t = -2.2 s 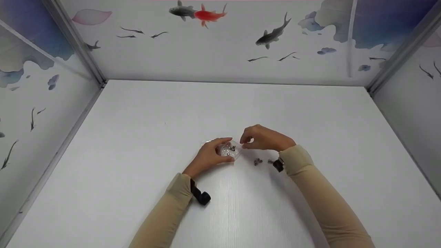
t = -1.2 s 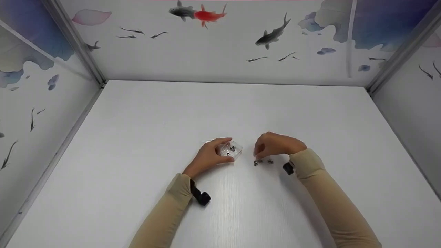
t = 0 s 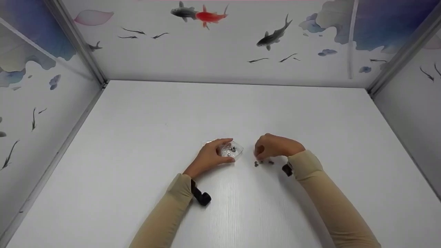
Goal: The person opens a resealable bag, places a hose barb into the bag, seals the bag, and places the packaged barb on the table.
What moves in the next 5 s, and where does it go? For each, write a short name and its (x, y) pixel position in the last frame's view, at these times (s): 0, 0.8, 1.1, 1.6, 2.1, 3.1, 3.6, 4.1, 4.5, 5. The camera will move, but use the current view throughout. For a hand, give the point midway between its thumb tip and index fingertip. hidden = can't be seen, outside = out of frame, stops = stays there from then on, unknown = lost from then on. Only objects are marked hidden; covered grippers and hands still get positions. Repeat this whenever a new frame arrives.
small metal fitting: (258, 158) (249, 150) (244, 147) (238, 145) hidden hidden hidden hidden hidden hidden
small metal fitting: (262, 163) (262, 163) (262, 163) (262, 163) (262, 163) (261, 161) (261, 162) (261, 161) (254, 152) (245, 146)
right hand: (260, 160) (253, 151) (248, 149) (243, 148) (247, 150) (264, 163) (265, 164) (263, 162) (257, 156) (249, 149)

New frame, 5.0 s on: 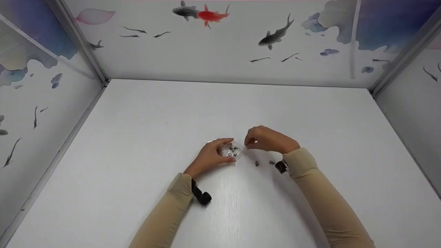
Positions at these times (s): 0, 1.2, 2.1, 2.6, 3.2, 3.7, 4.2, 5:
small metal fitting: (257, 163) (257, 163) (256, 162) (256, 161) (255, 158) (252, 151) (244, 147) (239, 146)
right hand: (250, 149) (251, 151) (258, 164) (258, 161) (258, 158) (255, 153) (248, 149) (244, 148)

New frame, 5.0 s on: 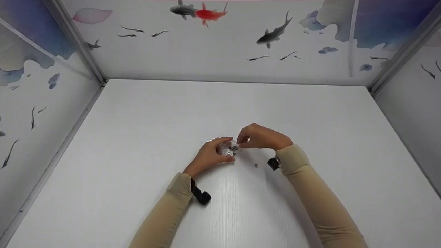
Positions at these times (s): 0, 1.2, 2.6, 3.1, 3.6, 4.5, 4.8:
small metal fitting: (256, 165) (254, 164) (253, 161) (246, 152) (239, 147) hidden hidden
right hand: (243, 147) (257, 164) (257, 160) (250, 153) (243, 151) (247, 151) (255, 154)

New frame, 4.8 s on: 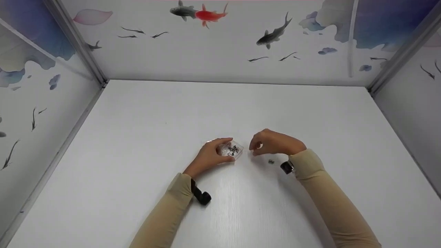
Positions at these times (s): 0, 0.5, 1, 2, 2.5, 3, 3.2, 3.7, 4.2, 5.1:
small metal fitting: (270, 161) (270, 161) (269, 161) (268, 161) (266, 161) (265, 160) (263, 159) (255, 152) (245, 147) hidden
right hand: (255, 154) (267, 159) (271, 162) (269, 161) (269, 162) (267, 161) (266, 160) (258, 154) (248, 149) (244, 148)

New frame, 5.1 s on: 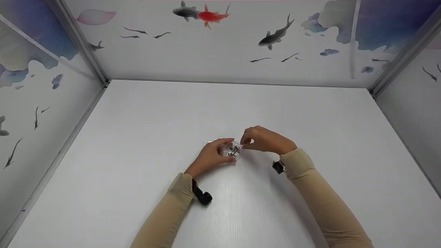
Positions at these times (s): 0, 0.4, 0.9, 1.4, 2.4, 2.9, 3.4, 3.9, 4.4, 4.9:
small metal fitting: (274, 163) (274, 163) (274, 163) (274, 163) (271, 162) (268, 161) (262, 154) (252, 148) (241, 146) (236, 147)
right hand: (246, 148) (254, 151) (269, 157) (277, 163) (275, 163) (271, 161) (265, 156) (256, 150) (245, 148) (242, 150)

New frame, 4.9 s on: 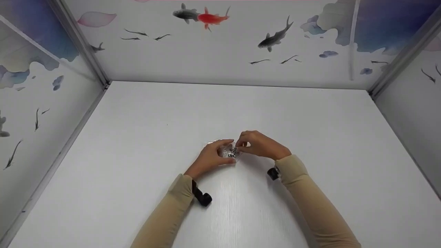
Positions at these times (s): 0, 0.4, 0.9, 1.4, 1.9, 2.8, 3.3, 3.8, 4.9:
clear resealable plastic bag: (230, 152) (230, 151) (231, 153) (230, 153) (229, 155) (231, 155) (239, 147) stops
left hand: (238, 151) (238, 151) (238, 147) (235, 142) (235, 145) (233, 140) (233, 134) stops
right hand: (241, 151) (242, 150) (243, 151) (243, 163) (241, 165) (251, 148) (257, 135) (262, 129) (260, 132)

